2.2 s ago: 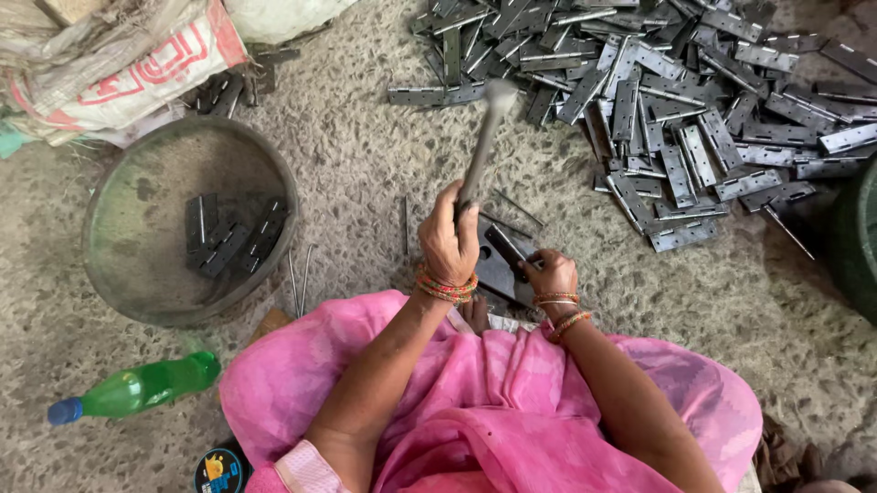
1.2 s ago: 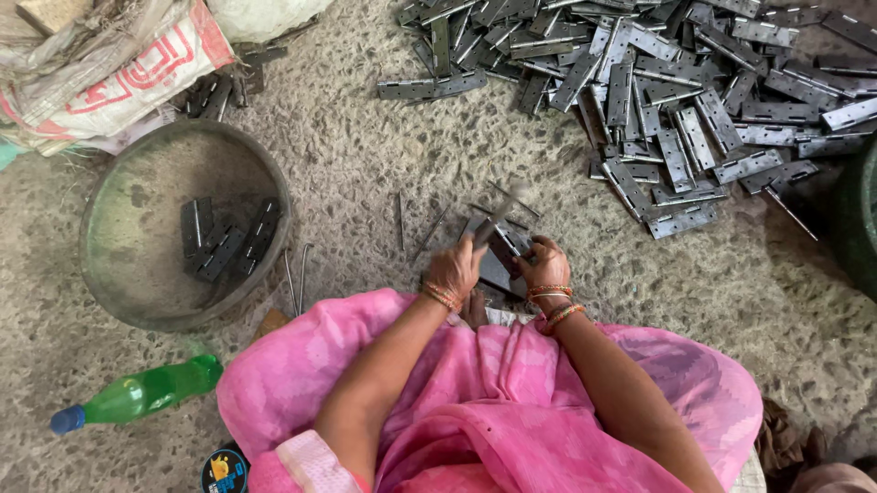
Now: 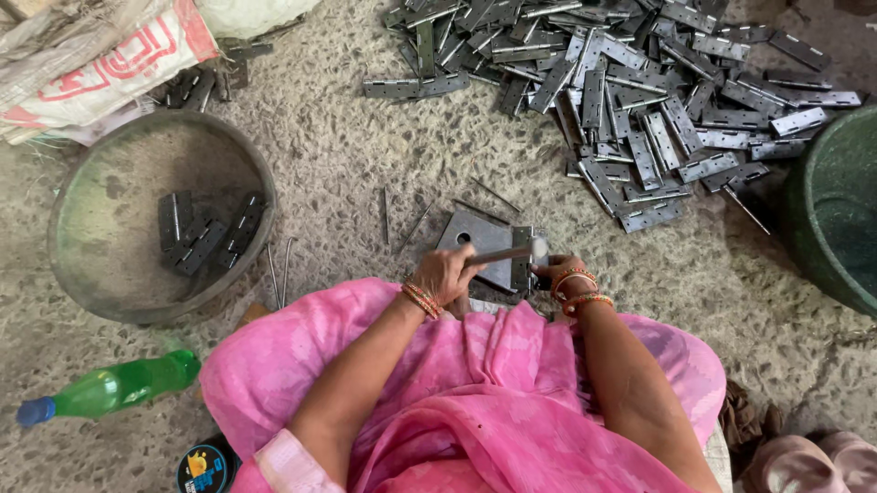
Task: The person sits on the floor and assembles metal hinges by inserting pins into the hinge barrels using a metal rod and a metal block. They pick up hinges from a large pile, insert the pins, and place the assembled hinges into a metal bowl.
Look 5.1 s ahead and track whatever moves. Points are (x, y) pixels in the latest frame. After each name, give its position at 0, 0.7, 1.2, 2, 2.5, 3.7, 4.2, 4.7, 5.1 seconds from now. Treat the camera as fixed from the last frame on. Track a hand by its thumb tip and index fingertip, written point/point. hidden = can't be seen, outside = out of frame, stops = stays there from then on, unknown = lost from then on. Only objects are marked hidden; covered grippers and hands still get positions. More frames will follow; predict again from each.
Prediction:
long metal rod with bolt head: (496, 255) (484, 256) (475, 212) (517, 178) (502, 242) (425, 174) (450, 211) (419, 221) (433, 235)
dark metal hinge: (526, 260) (527, 258) (528, 231) (512, 234) (508, 231) (492, 236) (501, 234) (497, 247) (476, 246)
left hand: (481, 260)/(467, 256) (471, 267)/(456, 273) (463, 234)/(449, 247) (489, 226)/(481, 232) (496, 247)/(482, 243) (434, 234)/(438, 229) (448, 232)/(436, 243) (444, 234)/(437, 241) (445, 231)/(443, 227)
right hand: (522, 262)/(530, 259) (524, 267)/(549, 259) (517, 234)/(519, 227) (509, 238)/(511, 232) (504, 232)/(509, 224) (495, 242)/(503, 239) (500, 242)/(513, 244) (497, 246)/(505, 253) (501, 258)/(500, 263)

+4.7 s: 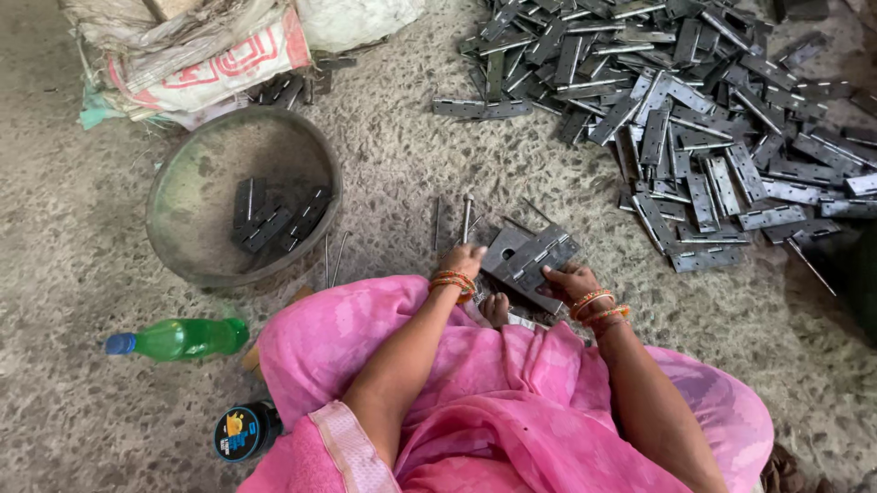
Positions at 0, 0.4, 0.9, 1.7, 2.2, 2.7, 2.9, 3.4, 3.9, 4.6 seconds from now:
long metal rod with bolt head: (466, 226) (480, 241) stops
dark metal hinge: (540, 263) (516, 260) (417, 247) (236, 221) stops
dark metal hinge: (652, 223) (652, 223) (652, 223) (646, 209) (606, 233) (538, 209) (524, 255) (549, 253) (588, 246) (564, 251)
left hand: (489, 243)/(480, 250) (490, 239)/(488, 236) (414, 187)/(421, 190) (654, 238)/(671, 223) (602, 243)/(592, 237) (518, 224)/(518, 214) (504, 256)/(507, 248) (540, 274)/(533, 266) (575, 261)/(571, 257) (568, 264)/(562, 259)
right hand: (540, 261)/(548, 269) (543, 273)/(540, 280) (691, 250)/(682, 244) (751, 258)/(739, 248) (718, 248)/(707, 241) (680, 238)/(665, 233) (658, 236)/(643, 232) (564, 259)/(562, 264) (590, 242)/(576, 247) (591, 241)/(570, 250)

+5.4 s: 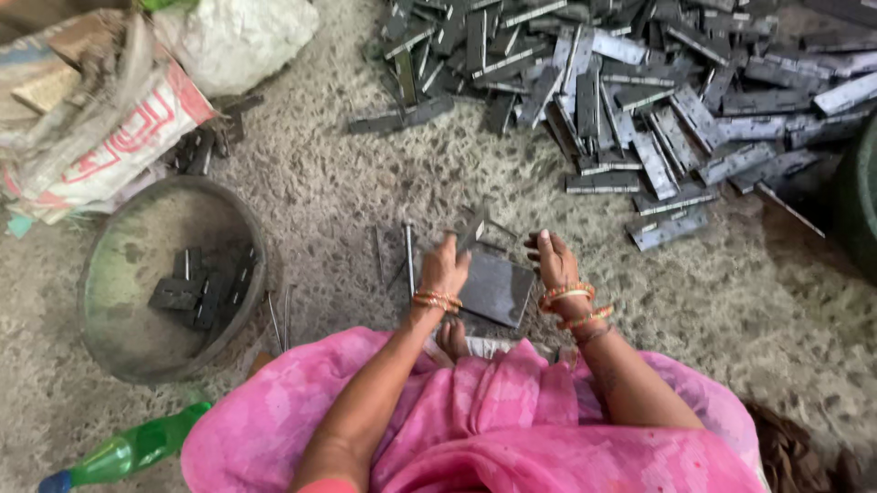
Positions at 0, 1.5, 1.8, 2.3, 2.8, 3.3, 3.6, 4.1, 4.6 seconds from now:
long metal rod with bolt head: (410, 263) (410, 263) (410, 263) (411, 253) (405, 248) (405, 243) (405, 241) (402, 237) (441, 121)
dark metal hinge: (471, 230) (534, 236) (537, 236) (506, 224) (472, 233) (479, 229) (486, 231) (487, 230) (496, 224)
left hand: (464, 251)/(451, 245) (526, 268)/(513, 231) (513, 265)/(494, 227) (437, 285)/(421, 281) (418, 284)/(415, 279) (421, 278)/(419, 273) (420, 276)/(421, 273) (429, 251)/(421, 261) (435, 210)/(422, 192)
right hand: (545, 231)/(532, 235) (543, 236)/(535, 250) (543, 228)/(533, 239) (499, 218)/(508, 200) (474, 244)/(476, 214) (479, 225)/(475, 212) (484, 224)/(480, 213) (486, 224)/(483, 213) (484, 234)/(487, 217)

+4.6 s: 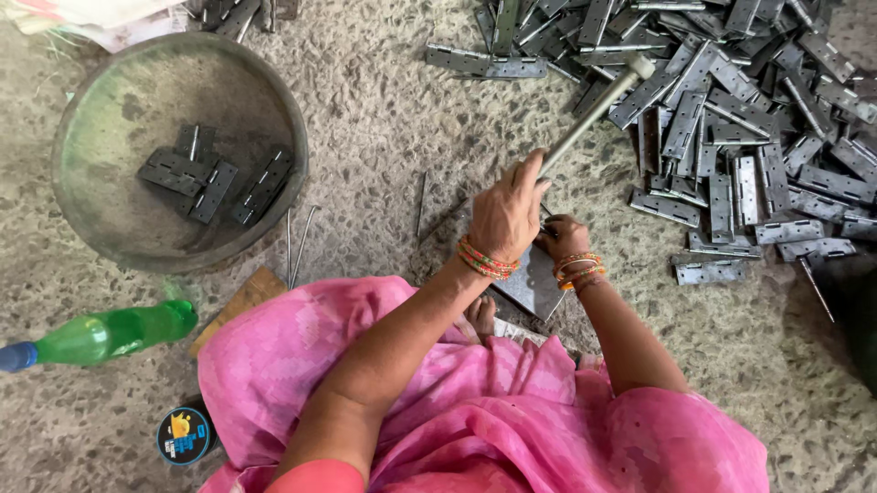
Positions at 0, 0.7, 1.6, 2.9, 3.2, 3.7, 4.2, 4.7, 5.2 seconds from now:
long metal rod with bolt head: (582, 123) (613, 67) (499, 167) (542, 191) (514, 259) (534, 217) (516, 287) (530, 276) (517, 277)
dark metal hinge: (545, 227) (538, 236) (528, 251) (518, 259) (521, 258) (520, 258) (548, 281) stops
left hand: (513, 201)/(507, 179) (534, 173)/(529, 134) (486, 224)/(489, 207) (496, 244)/(487, 243) (490, 266)/(477, 259) (497, 247)/(482, 248) (495, 276)/(484, 269) (498, 281)/(489, 275) (486, 274)/(476, 267)
right hand: (530, 232)/(539, 217) (526, 233)/(534, 221) (536, 267)/(548, 261) (532, 272)/(538, 267) (529, 274)/(535, 270) (526, 281)/(555, 261) (548, 291)/(560, 285) (552, 292)/(564, 295) (549, 293)/(563, 295)

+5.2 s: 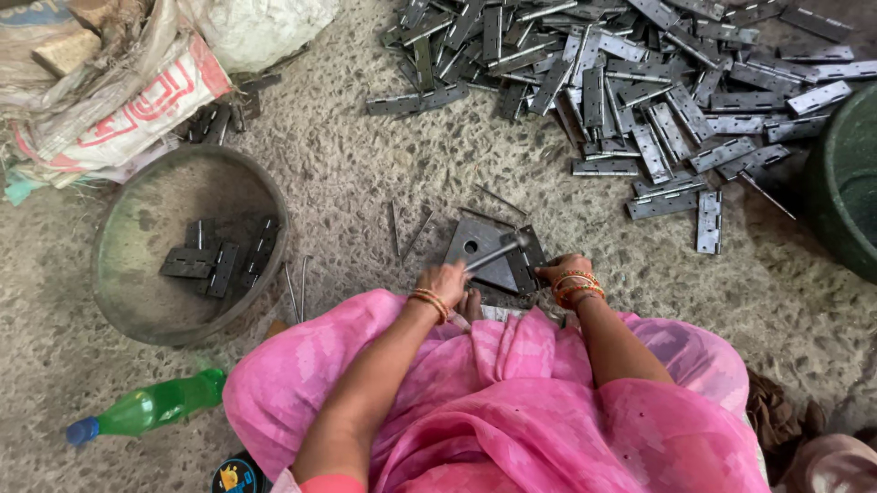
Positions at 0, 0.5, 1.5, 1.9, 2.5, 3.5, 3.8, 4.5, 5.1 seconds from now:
long metal rod with bolt head: (492, 256) (455, 240) (506, 229) (498, 116) (509, 203) (479, 137) (516, 232) (507, 225) (392, 234)
dark metal hinge: (529, 259) (520, 240) (517, 237) (515, 236) (514, 236) (514, 241) (517, 242) (513, 245) (559, 259)
left hand: (471, 266)/(461, 265) (449, 257)/(438, 263) (493, 235)/(486, 226) (478, 222)/(473, 201) (490, 230)/(484, 216) (466, 234)/(456, 209) (494, 250)/(494, 236) (486, 248)/(482, 234) (400, 244)/(397, 250)
right hand: (535, 270)/(550, 268) (527, 236)/(526, 228) (508, 234)/(510, 221) (514, 229)/(516, 213) (513, 227)/(513, 213) (515, 231)/(515, 213) (518, 228)/(520, 215) (514, 229)/(515, 214) (560, 235)/(568, 235)

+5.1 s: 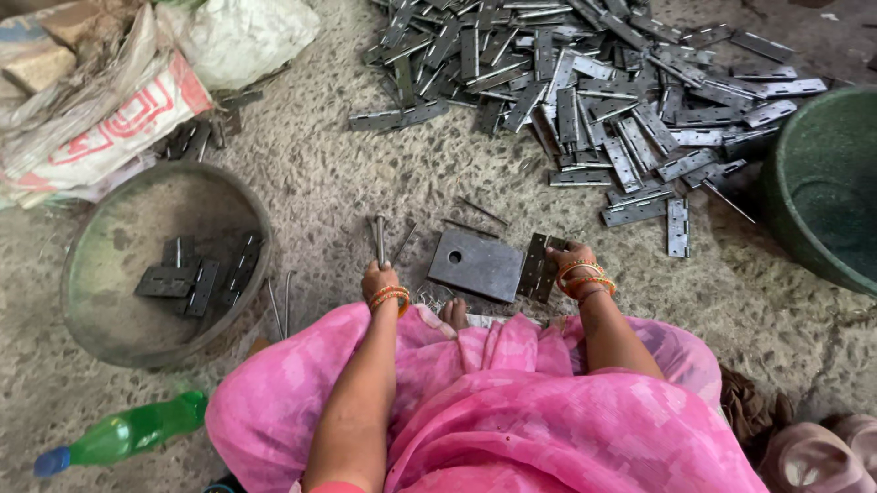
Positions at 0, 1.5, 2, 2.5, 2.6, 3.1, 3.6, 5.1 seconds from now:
long metal rod with bolt head: (380, 246) (403, 257) stops
dark metal hinge: (580, 178) (585, 182) (537, 201) (470, 233) (474, 240) (539, 224) (544, 219) (543, 214)
left hand: (386, 257)/(383, 263) (562, 200)/(563, 174) (523, 203)/(519, 210) (460, 256)/(454, 239) (466, 259)/(458, 246) (522, 258)/(517, 249) (536, 246)/(532, 233) (529, 247)/(526, 235)
right hand: (542, 244)/(549, 244) (670, 204)/(664, 195) (616, 203)/(612, 194) (566, 211)/(563, 202) (555, 214)/(553, 204) (531, 221)/(546, 213) (542, 214)/(541, 203) (543, 216)/(540, 211)

